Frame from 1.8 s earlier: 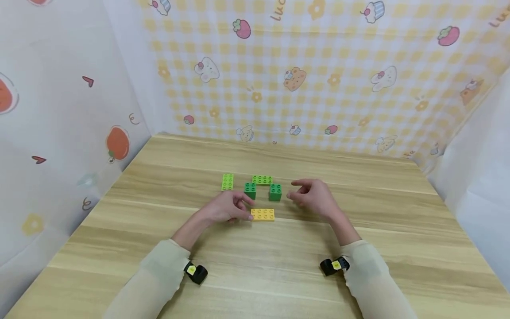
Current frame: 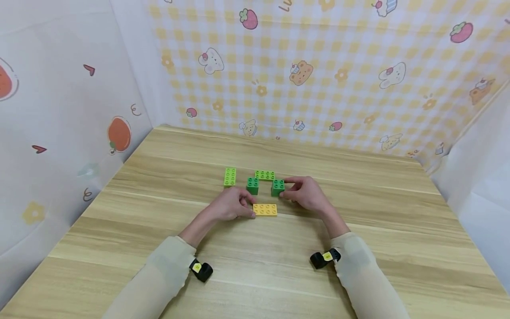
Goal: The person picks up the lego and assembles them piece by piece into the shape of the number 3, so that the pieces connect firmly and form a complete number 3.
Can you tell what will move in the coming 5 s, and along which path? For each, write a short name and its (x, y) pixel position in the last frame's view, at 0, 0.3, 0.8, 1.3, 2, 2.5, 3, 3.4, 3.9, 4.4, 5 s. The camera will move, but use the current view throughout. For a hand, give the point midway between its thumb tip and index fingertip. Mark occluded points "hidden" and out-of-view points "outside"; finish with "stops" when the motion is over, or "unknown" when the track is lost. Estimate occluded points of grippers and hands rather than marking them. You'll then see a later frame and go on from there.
dark green square lego brick: (278, 188) (278, 188) (279, 188) (279, 188) (279, 189) (277, 191) (276, 193) (276, 194) (274, 196) stops
right hand: (279, 188) (279, 189) (281, 188) (281, 190) (280, 191) (279, 193) (278, 194) (277, 196) (276, 198) stops

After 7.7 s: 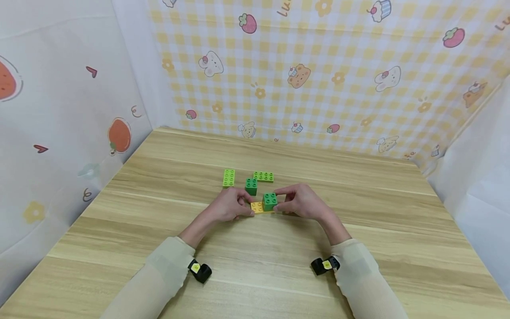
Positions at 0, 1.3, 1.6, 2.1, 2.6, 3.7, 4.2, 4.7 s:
left hand: (251, 210) (251, 210) (250, 211) (250, 210) (246, 203) (221, 181) stops

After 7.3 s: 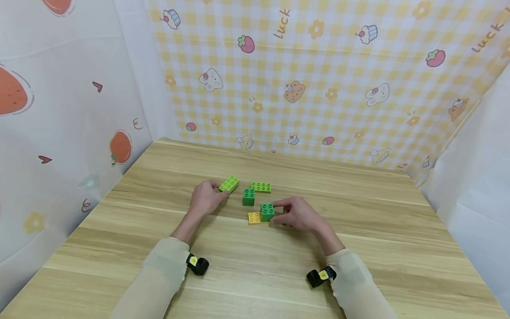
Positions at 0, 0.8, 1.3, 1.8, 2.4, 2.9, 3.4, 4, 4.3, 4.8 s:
lime green flat lego plate: (229, 184) (234, 181) (239, 180) (242, 181) (246, 186) (249, 189) (251, 193) (255, 197) (256, 199) (259, 202)
left hand: (220, 192) (225, 187) (228, 187) (232, 189) (237, 192) (238, 195) (240, 198) (243, 202) (244, 204) (246, 207)

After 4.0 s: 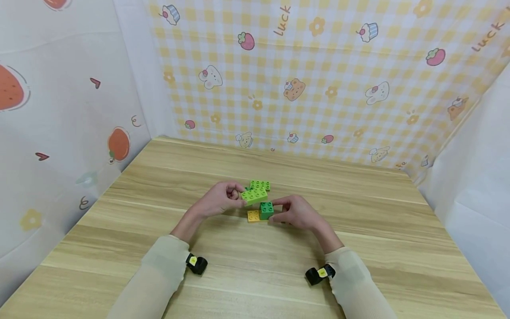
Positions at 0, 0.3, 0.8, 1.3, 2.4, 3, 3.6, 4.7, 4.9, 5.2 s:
lime green flat lego plate: (254, 196) (256, 197) (258, 201) (260, 203) stops
left hand: (242, 201) (243, 202) (246, 205) (247, 207) (249, 209) (249, 209) (250, 208) (253, 207) stops
right hand: (265, 214) (265, 214) (265, 213) (264, 214) (265, 214) (267, 210) stops

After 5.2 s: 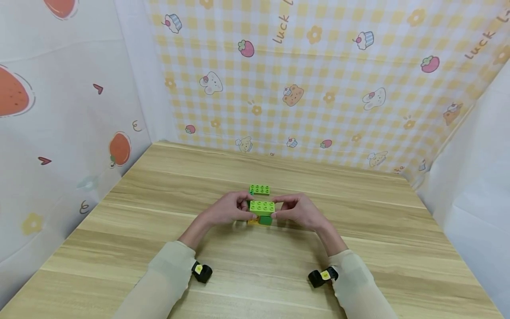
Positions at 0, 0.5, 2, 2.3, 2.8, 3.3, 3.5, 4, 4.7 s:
left hand: (254, 213) (253, 212) (251, 215) (252, 216) (249, 212) (239, 198) (238, 197) (242, 199) (242, 200)

